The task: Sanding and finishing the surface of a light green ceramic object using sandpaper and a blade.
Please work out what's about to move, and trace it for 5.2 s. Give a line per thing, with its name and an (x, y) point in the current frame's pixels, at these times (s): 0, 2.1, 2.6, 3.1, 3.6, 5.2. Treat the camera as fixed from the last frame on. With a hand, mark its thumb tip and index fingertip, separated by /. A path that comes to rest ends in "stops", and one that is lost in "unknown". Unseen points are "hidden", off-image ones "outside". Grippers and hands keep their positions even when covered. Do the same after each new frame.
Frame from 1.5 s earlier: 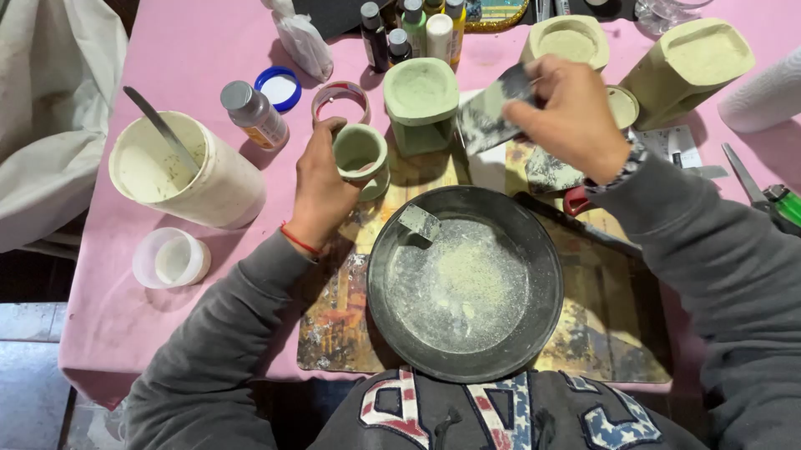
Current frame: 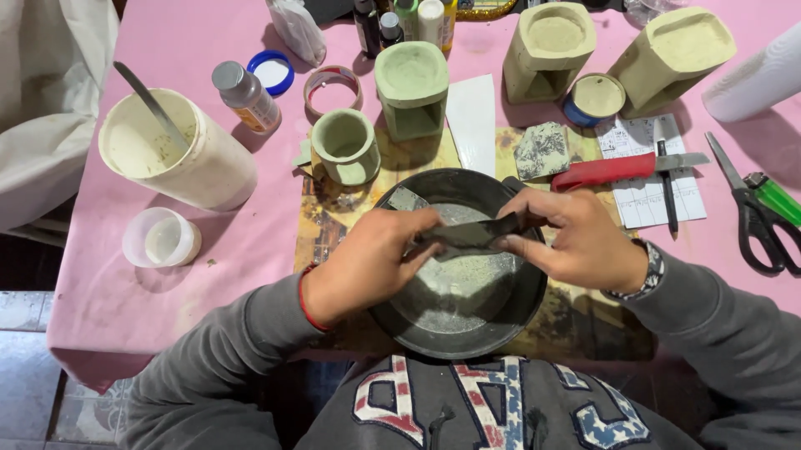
small dusty worn sandpaper piece: (468, 234) (356, 218) stops
large black sandpaper sheet: (328, 9) (328, 9) (343, 15) (364, 24) (517, 111) (374, 165)
right hand: (504, 247)/(503, 224) (559, 210)/(547, 200) (572, 211)/(555, 201) (664, 131)/(652, 89) (580, 169)/(577, 138) unknown

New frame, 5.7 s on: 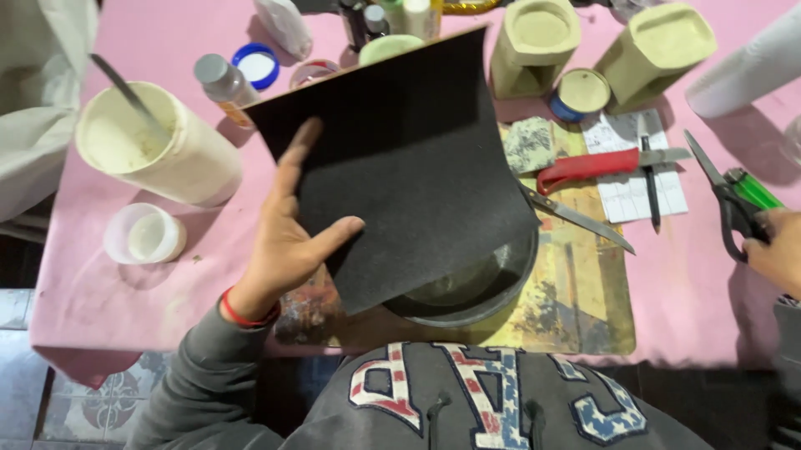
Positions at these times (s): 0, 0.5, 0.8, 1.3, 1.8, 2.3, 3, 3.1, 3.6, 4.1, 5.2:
large black sandpaper sheet: (394, 169) (364, 119) (366, 82) (388, 99) (388, 98) (418, 115) (425, 142) (427, 146) (439, 176) (445, 201) (469, 242)
black-handled scissors: (731, 202) (769, 239) (575, 310) (511, 248) (508, 250) (516, 254) (516, 267) (518, 269) (520, 256) (519, 248) (530, 234)
left hand: (354, 222)/(303, 129) (338, 187)/(274, 91) (338, 149)/(235, 39) (358, 173)/(272, 66) (355, 175)/(268, 68) (371, 193)/(294, 83) (381, 213)/(314, 103) (382, 218)/(317, 108) (397, 238)/(339, 129) (414, 264)/(369, 156) (438, 298)/(410, 186)
right hand: (747, 237)/(757, 225) (699, 305)/(695, 280) (564, 335)/(565, 322) (510, 287)/(517, 291) (505, 298)/(511, 297) (507, 299)/(520, 301) (497, 299)/(515, 310) (492, 295)/(506, 307) (507, 295)/(502, 294) (495, 302)/(490, 286) (511, 281)/(507, 265)

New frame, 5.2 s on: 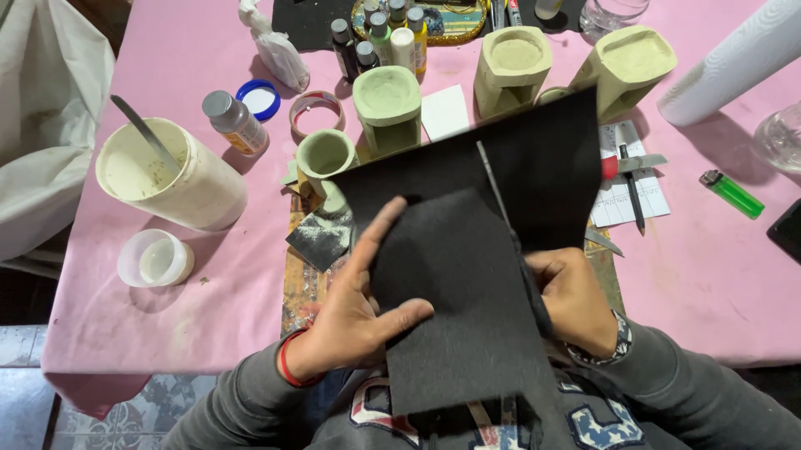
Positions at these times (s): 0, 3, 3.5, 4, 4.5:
large black sandpaper sheet: (457, 256) hidden (293, 35) stops
120-grit sandpaper strip: hidden (529, 175) (450, 208) (464, 222) (452, 204)
black-handled scissors: (517, 247) (618, 176) stops
right hand: (504, 295)/(500, 279) (574, 219)/(574, 195) (532, 198)/(513, 178) (470, 224)/(465, 199) (478, 207)/(465, 196)

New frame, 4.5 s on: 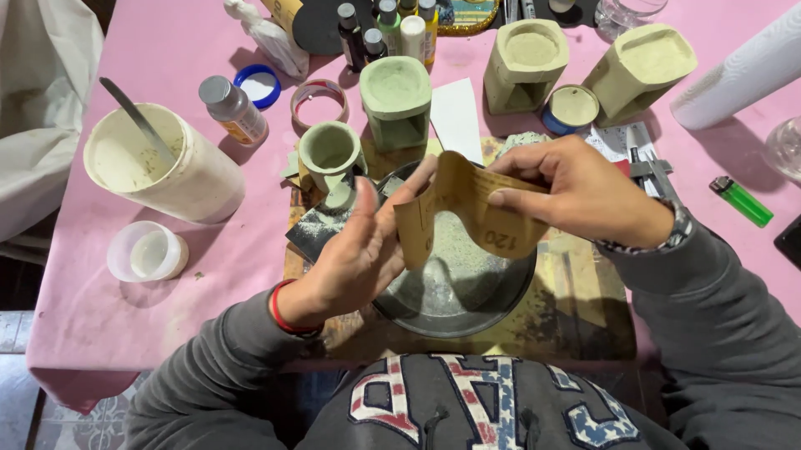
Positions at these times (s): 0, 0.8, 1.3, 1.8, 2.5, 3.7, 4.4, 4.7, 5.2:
120-grit sandpaper strip: (466, 206) (416, 223) (383, 193) (372, 182) (483, 111) (470, 168) (471, 180) (477, 183) (442, 190)
white tapered tile piece: (456, 117) (448, 110) (451, 94) (528, 66) (449, 188) (448, 238) (473, 249) (468, 246) (461, 253)
left hand: (368, 181)/(444, 174) (372, 228)/(426, 195) (323, 179)/(390, 164) (325, 177)/(381, 160) (433, 248)/(435, 146) (401, 150)/(440, 165) (463, 203)/(464, 173) (456, 195)/(454, 174) (461, 202)/(456, 172)
right hand: (493, 210)/(479, 197) (446, 128)/(481, 121) (441, 136)/(482, 94) (538, 77)/(546, 82) (473, 182)/(451, 179) (497, 155)/(499, 126) (472, 178)/(513, 148) (490, 180)/(509, 152) (485, 209)/(496, 181)

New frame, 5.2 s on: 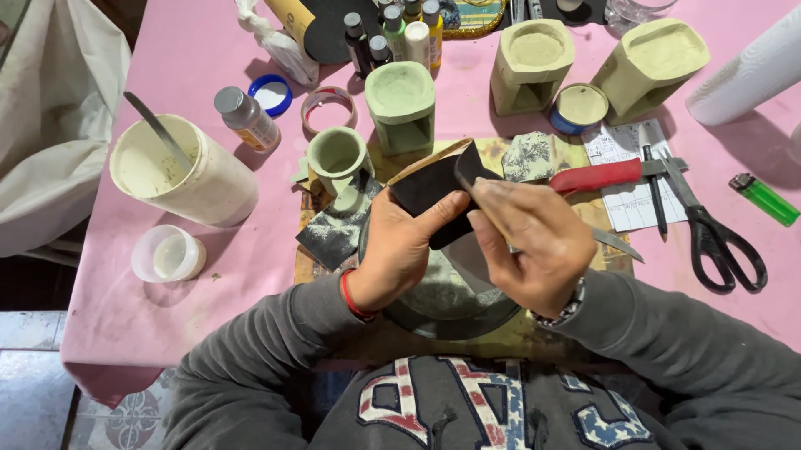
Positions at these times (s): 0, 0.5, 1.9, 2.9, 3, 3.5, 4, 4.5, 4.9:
120-grit sandpaper strip: (441, 190) (432, 188) (428, 181) (478, 165) (496, 156) (542, 133) (536, 140) (549, 133) (525, 187)
white tapered tile piece: (461, 252) hidden (462, 241) (516, 227) (540, 213) (574, 197) (568, 201) (579, 205) (538, 211)
light green ceramic oil burner: (400, 106) (400, 106) (400, 106) (400, 106) (400, 106) (414, 97) (418, 99) (380, 83) (429, 241)
left hand: (460, 202)/(456, 172) (399, 170)/(441, 175) (429, 213)/(439, 116) (361, 142)/(355, 71) (372, 93)/(345, 51) (420, 134)/(412, 39) (426, 131)/(396, 62) (367, 71)/(369, 17) (371, 181)/(434, 195)
right hand: (483, 208)/(492, 180) (441, 240)/(440, 183) (442, 269)/(456, 186) (532, 209)/(491, 169) (556, 193)/(514, 166) (597, 168)/(551, 154) (591, 173)/(550, 162) (601, 191)/(567, 135) (549, 238)/(552, 180)

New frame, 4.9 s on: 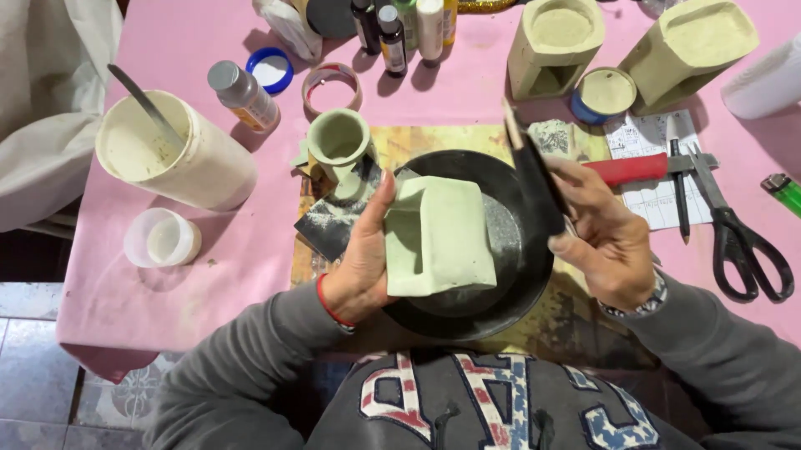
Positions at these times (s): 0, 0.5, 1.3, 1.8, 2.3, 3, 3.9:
120-grit sandpaper strip: (538, 181) (490, 220) (489, 215) (501, 236) (507, 198) (506, 220) (492, 203)
white tapered tile piece: (551, 206) (532, 259) (503, 257) (507, 250) (510, 243) (518, 248) (510, 241)
left hand: (375, 172)/(441, 187) (387, 172)/(442, 191) (411, 208)/(405, 171) (427, 184)/(423, 158) (435, 194)/(420, 161) (441, 196)/(436, 169) (402, 176)/(446, 179)
right hand: (561, 235)/(567, 174) (515, 292)/(510, 244) (503, 278)/(501, 225) (513, 278)/(512, 222) (511, 258)/(501, 203) (515, 271)/(516, 215) (501, 277)/(506, 225)

